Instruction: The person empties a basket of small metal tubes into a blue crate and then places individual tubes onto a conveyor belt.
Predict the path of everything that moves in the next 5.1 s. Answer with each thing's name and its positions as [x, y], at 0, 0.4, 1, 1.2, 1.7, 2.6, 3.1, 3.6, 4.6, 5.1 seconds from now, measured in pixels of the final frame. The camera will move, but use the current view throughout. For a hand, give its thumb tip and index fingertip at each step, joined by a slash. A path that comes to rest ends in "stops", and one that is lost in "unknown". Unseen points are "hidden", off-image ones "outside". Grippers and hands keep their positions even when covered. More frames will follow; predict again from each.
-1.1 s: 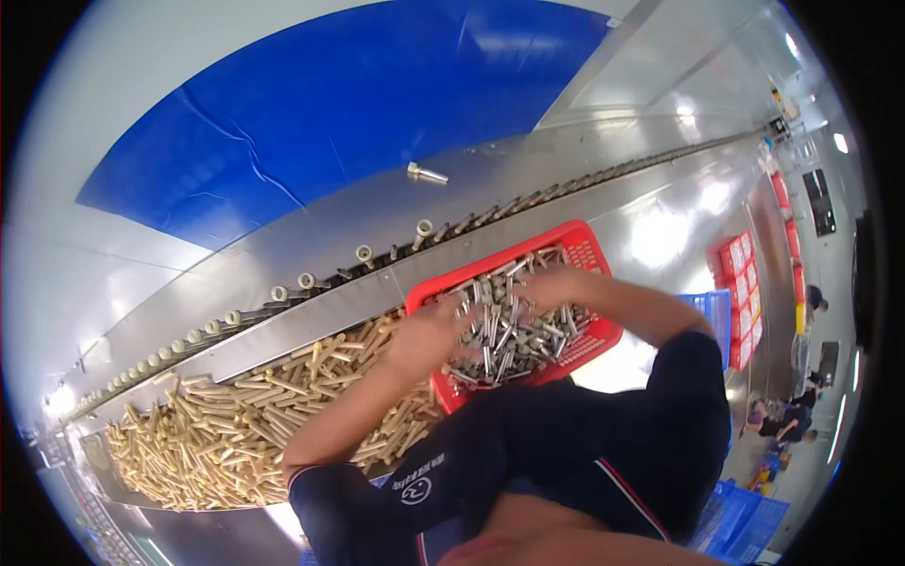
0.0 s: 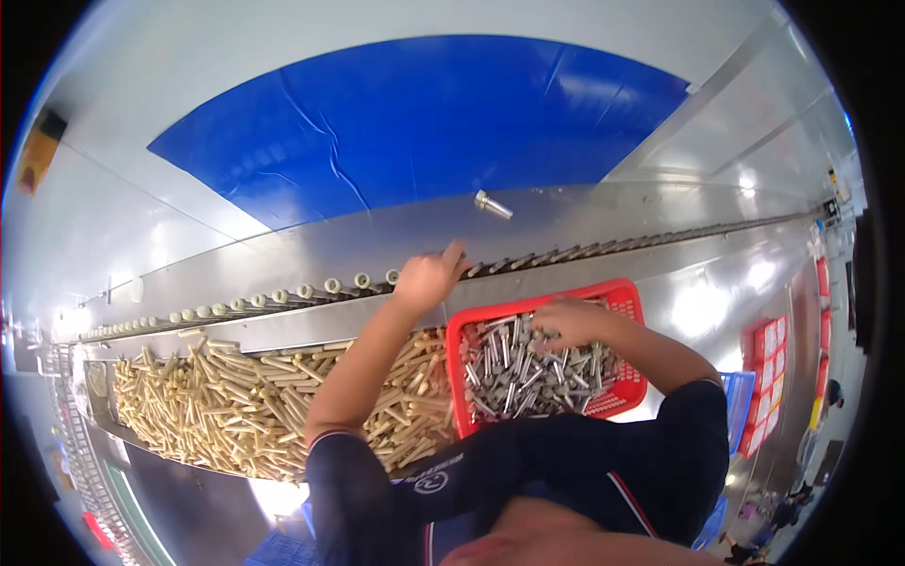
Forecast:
bunch of silver metal tubes: hidden hidden hidden hidden hidden hidden [454, 263] [553, 204] hidden hidden
left hand: [465, 270]/[459, 253] [427, 287]/[409, 251] [474, 370]/[467, 332] [384, 290]/[362, 251] [424, 293]/[426, 278] [483, 352]/[488, 319] [417, 283]/[407, 247] [501, 377]/[492, 357] [498, 361]/[498, 321] [383, 283]/[378, 271]
right hand: [540, 341]/[550, 323] [450, 286]/[450, 259] [551, 334]/[539, 315] [475, 310]/[458, 271] [513, 259]/[531, 240] [533, 313]/[523, 287] [453, 278]/[451, 261] [537, 252]/[540, 243] [551, 330]/[534, 301] [399, 290]/[402, 264]

